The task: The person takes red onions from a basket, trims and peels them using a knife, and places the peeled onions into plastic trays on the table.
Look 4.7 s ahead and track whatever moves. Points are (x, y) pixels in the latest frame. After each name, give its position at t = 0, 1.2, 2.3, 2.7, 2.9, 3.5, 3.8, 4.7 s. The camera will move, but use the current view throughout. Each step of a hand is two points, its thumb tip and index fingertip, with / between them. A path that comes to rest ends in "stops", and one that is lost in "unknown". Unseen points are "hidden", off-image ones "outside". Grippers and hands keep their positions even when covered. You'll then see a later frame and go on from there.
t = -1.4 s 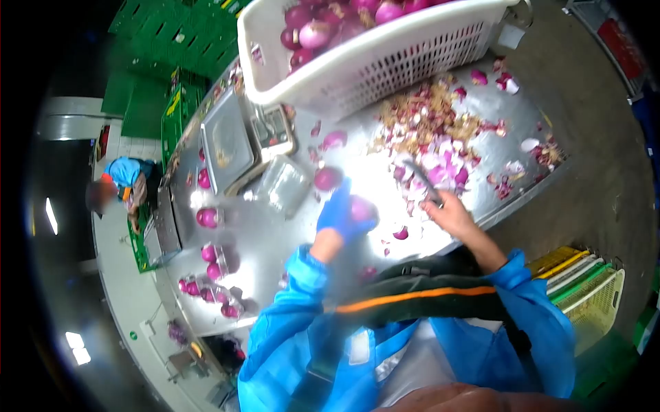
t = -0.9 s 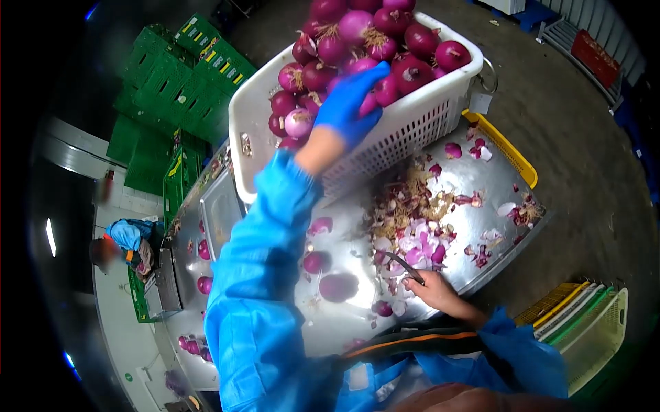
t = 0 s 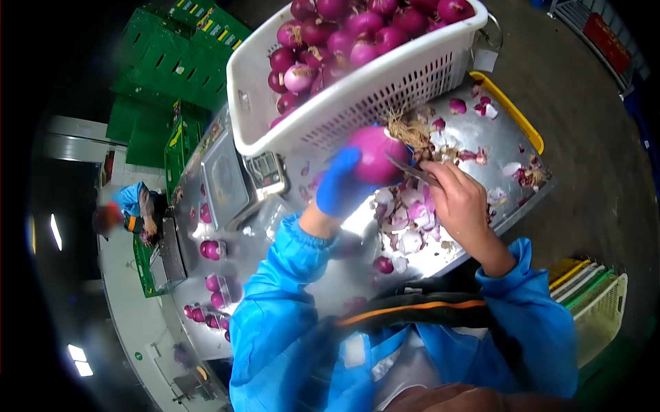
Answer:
curved knife: (415, 172) (395, 222) (380, 258) (392, 231) (383, 235) (299, 273) (299, 270) (313, 248)
light purple onion: (346, 245) (346, 245) (346, 245) (346, 245) (346, 245) (277, 282) (247, 282) (203, 246)
dark red onion: (377, 156) (373, 229) (372, 238) (359, 254) (359, 254) (294, 276) (252, 266) (199, 232)
clear plastic tray: (350, 248) (350, 248) (350, 248) (350, 248) (350, 248) (292, 280) (255, 275) (203, 240)
left hand: (354, 150)/(383, 134) (377, 244)/(364, 203) (384, 258)/(362, 214) (355, 255)/(344, 243) (312, 246)/(306, 241) (273, 292)/(275, 290) (247, 293)/(244, 290) (203, 222)/(192, 219)
right hand: (431, 189)/(428, 166) (403, 232)/(404, 219) (381, 274)/(380, 269) (391, 248)/(393, 247) (384, 253)/(386, 252) (307, 284)/(307, 279) (304, 281)/(306, 280) (315, 263)/(318, 262)

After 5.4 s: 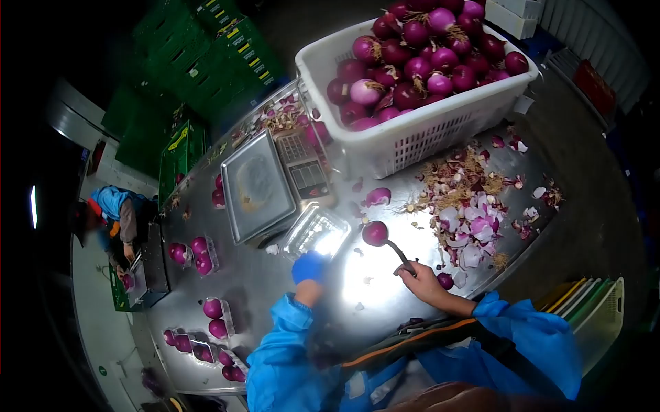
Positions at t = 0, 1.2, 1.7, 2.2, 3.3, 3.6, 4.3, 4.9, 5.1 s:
curved knife: (402, 257) (499, 198) (506, 172) (500, 189) (498, 207) (499, 189) (484, 203) (496, 194) (519, 167)
light purple onion: hidden (445, 58) (491, 70) (500, 195) (494, 218) (493, 216) (426, 254) stops
dark red onion: hidden hidden hidden hidden hidden hidden (490, 69) (476, 58) (502, 72)
clear plastic tray: (318, 233) hidden (456, 239) stops
left hand: (327, 258)/(318, 261) (453, 63)/(431, 53) (482, 61)/(476, 64) (508, 208)/(483, 175) (501, 229)/(477, 200) (503, 234)/(478, 196) (466, 93)/(473, 70) (472, 79)/(464, 43) (503, 94)/(475, 54)
right hand: (402, 272)/(397, 272) (496, 208)/(493, 209) (505, 185)/(498, 185) (517, 195)/(514, 177) (508, 212)/(504, 197) (501, 209)/(494, 192) (484, 215)/(481, 214) (495, 203)/(494, 203) (517, 176)/(513, 172)

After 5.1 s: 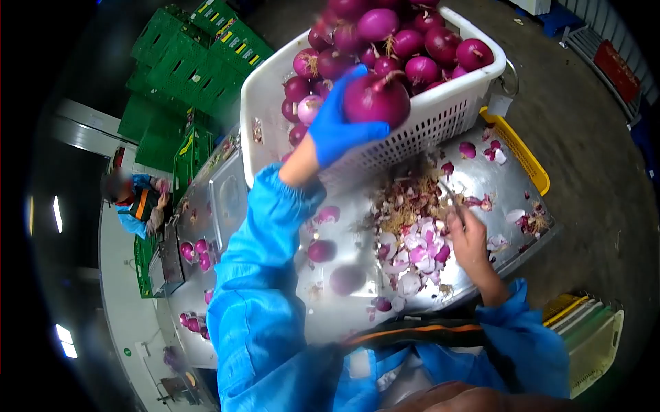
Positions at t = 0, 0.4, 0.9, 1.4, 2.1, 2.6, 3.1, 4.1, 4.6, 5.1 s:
curved knife: (455, 204) (394, 240) (416, 226) (405, 242) (419, 234) (379, 281) (379, 272) (309, 291) (328, 265) (363, 260)
light purple onion: (346, 280) (346, 280) (346, 280) (346, 280) (346, 280) (346, 280) (340, 283) (215, 267) (212, 258) (212, 258)
dark red onion: (376, 102) (385, 249) (394, 256) (381, 252) (386, 259) (368, 293) (368, 286) (211, 252) (211, 242) (211, 242)
clear plastic tray: (354, 284) hidden hidden hidden hidden hidden (358, 284) (218, 259) (215, 252) (215, 252)
clear plastic tray: hidden hidden hidden hidden hidden hidden hidden hidden (288, 249) (273, 258)
left hand: (388, 130)/(366, 71) (394, 278)/(379, 211) (402, 277)/(392, 222) (377, 261)/(381, 229) (394, 280)/(378, 229) (368, 313)/(355, 277) (330, 272)/(328, 259) (226, 272)/(210, 273) (294, 273)/(291, 271) (297, 286)/(292, 288)
right hand: (448, 217)/(446, 209) (425, 236)/(415, 222) (413, 247)/(419, 211) (403, 264)/(408, 236) (414, 250)/(417, 229) (369, 302)/(375, 276) (380, 292)/(385, 279) (314, 302)/(315, 301) (327, 281)/(327, 281) (356, 277)/(353, 275)

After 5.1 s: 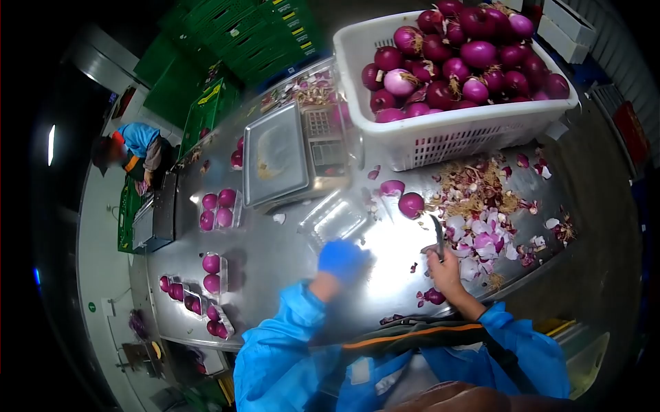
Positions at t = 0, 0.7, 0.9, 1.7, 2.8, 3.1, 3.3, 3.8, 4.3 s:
curved knife: (439, 237) (495, 214) (501, 210) (499, 202) (493, 239) (495, 236) (502, 214) (472, 250) (472, 228)
light purple onion: hidden hidden hidden (494, 197) (487, 246) (482, 245) (481, 243) (452, 249) (420, 263)
clear plastic tray: (336, 221) (428, 260) stops
left hand: (368, 256)/(357, 258) (413, 122)/(403, 118) (389, 117)/(381, 118) (498, 221)/(483, 164) (483, 244)/(478, 220) (484, 248)/(472, 216) (485, 258)/(474, 213) (462, 268)/(437, 228) (425, 270)/(423, 236)
right hand: (429, 254)/(424, 252) (485, 227)/(481, 228) (491, 223)/(488, 223) (517, 214)/(519, 199) (504, 239)/(503, 223) (500, 247)/(502, 226) (499, 231)/(494, 214) (478, 246)/(486, 244) (471, 242)/(474, 232)

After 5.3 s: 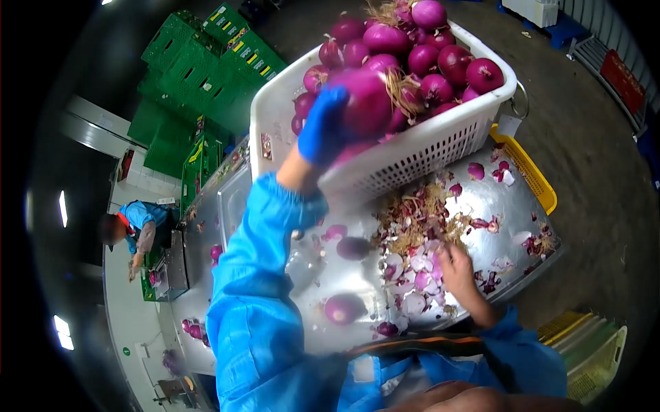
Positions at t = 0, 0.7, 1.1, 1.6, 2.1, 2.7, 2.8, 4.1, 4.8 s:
curved knife: (443, 240) (422, 270) (417, 269) (410, 267) (403, 284) (387, 284) (393, 280) (387, 266) (375, 284)
large dark red onion: (361, 104) (381, 287) (370, 283) (381, 278) (375, 298) (373, 293) (366, 292) (239, 232) (240, 232)
left hand: (336, 89)/(360, 82) (369, 288)/(376, 255) (345, 270)/(379, 254) (380, 300)/(380, 255) (375, 319)/(369, 268) (378, 313)/(359, 266) (370, 312)/(352, 267) (253, 234)/(231, 217) (253, 234)/(223, 221)
right hand: (437, 251)/(437, 247) (435, 273)/(428, 255) (426, 276)/(430, 256) (409, 281)/(411, 271) (419, 289)/(417, 273) (407, 294)/(404, 273) (413, 290)/(412, 270) (382, 282)/(386, 268) (374, 298)/(375, 293)

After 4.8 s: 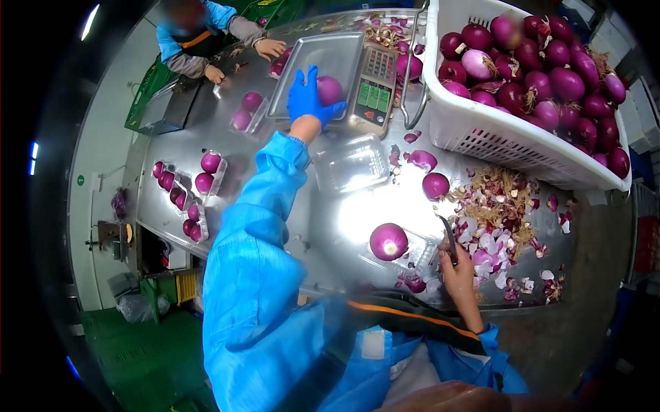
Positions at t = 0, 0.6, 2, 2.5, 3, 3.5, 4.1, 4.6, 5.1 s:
curved knife: (451, 239) (453, 212) (437, 252) (432, 245) (437, 239) (433, 240) (456, 239) (448, 248) (441, 237)
light purple onion: (389, 242) (389, 242) (395, 238) (383, 231) (382, 227) (380, 233) (382, 234) (383, 234) hidden
large dark red onion: (327, 92) (407, 178) (417, 262) (414, 252) (413, 246) (411, 247) (414, 245) (423, 260) (421, 251)
left hand: (342, 105)/(314, 68) (391, 162)/(413, 160) (397, 246)/(400, 229) (367, 226)/(366, 207) (389, 246)/(379, 202) (389, 246)/(386, 211) (410, 266)/(425, 218) (384, 246)/(389, 213) (392, 227)/(392, 221)
right hand: (443, 252)/(443, 247) (437, 228)/(444, 212) (420, 271)/(436, 254) (419, 262)/(438, 250) (428, 253)/(430, 249) (417, 255)/(432, 243) (439, 251)/(443, 242) (430, 267)/(434, 252) (418, 259)/(434, 241)

